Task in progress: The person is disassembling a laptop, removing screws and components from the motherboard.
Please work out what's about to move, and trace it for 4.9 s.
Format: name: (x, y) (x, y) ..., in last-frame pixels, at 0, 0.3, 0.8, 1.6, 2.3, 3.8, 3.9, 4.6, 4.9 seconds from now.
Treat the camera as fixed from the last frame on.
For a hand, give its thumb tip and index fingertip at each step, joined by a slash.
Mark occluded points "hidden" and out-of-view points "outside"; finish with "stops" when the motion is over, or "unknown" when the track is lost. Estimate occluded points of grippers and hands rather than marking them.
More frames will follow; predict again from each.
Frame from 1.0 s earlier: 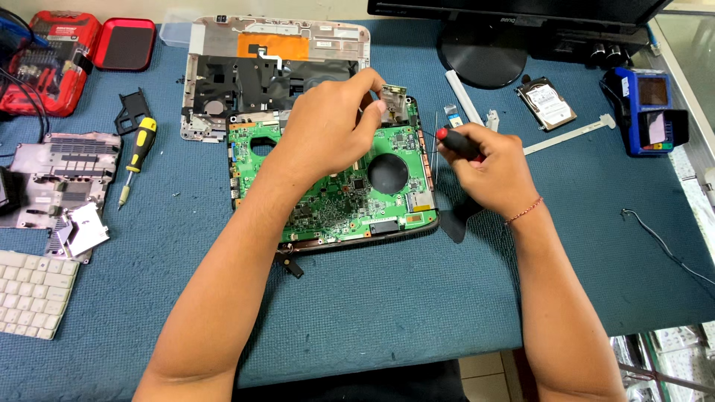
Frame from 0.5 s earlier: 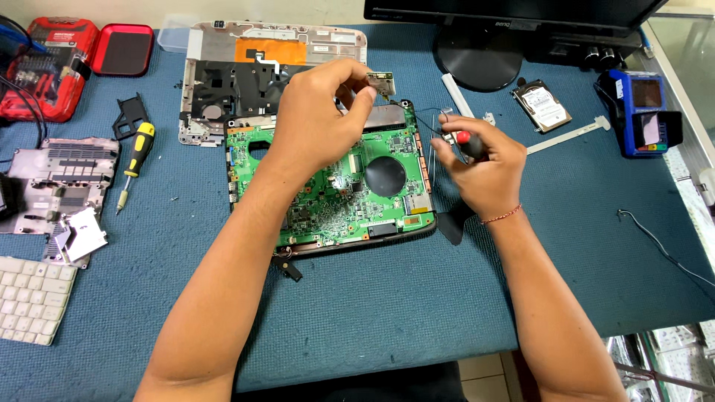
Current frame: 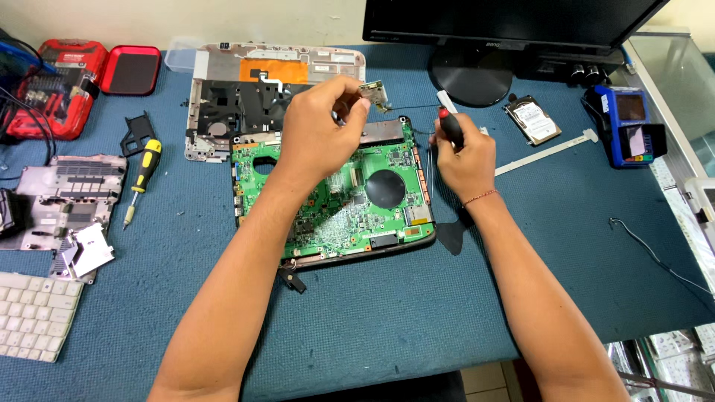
red and black screwdriver: (450, 127) (447, 92) (417, 113) (424, 107) (442, 86) (570, 75) (614, 83) (569, 153) (575, 156)
small circuit card with black cable: (373, 95) (342, 89) (335, 96) (341, 112) (343, 91) (521, 65) (569, 66) (543, 161) (545, 170)
left hand: (362, 104)/(364, 106) (334, 102)/(335, 99) (326, 106)/(329, 103) (334, 117)/(336, 115) (338, 102)/(344, 101) (329, 93)/(336, 75) (295, 107)/(303, 95) (225, 177)/(222, 167) (239, 177)/(236, 169)
right hand: (443, 134)/(436, 129) (419, 121)/(430, 113) (420, 127)/(417, 122) (412, 119)/(418, 122) (416, 115)/(418, 102) (521, 71)/(518, 91) (571, 66)/(560, 87) (549, 166)/(558, 174) (552, 168)/(565, 170)

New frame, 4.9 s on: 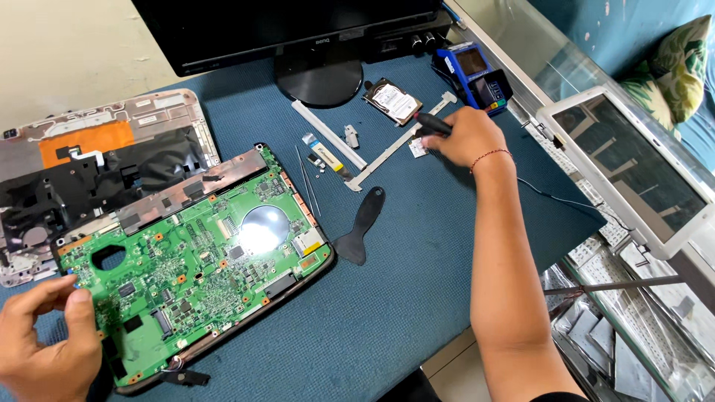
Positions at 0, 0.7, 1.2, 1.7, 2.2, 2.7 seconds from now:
red and black screwdriver: (437, 125) (328, 145) (226, 272) (236, 255) (227, 307) (282, 238)
small circuit card with black cable: (419, 146) (412, 150) (405, 153) stops
left hand: (75, 287)/(66, 279) (86, 291)/(91, 284) (124, 312)/(126, 300) (112, 340)/(125, 327) (179, 319)/(169, 336) (210, 319)/(161, 356)
right hand: (422, 143)/(435, 141) (331, 150)/(321, 137) (210, 286)/(230, 265) (223, 262)/(243, 246) (189, 334)/(184, 317) (264, 254)/(254, 248)

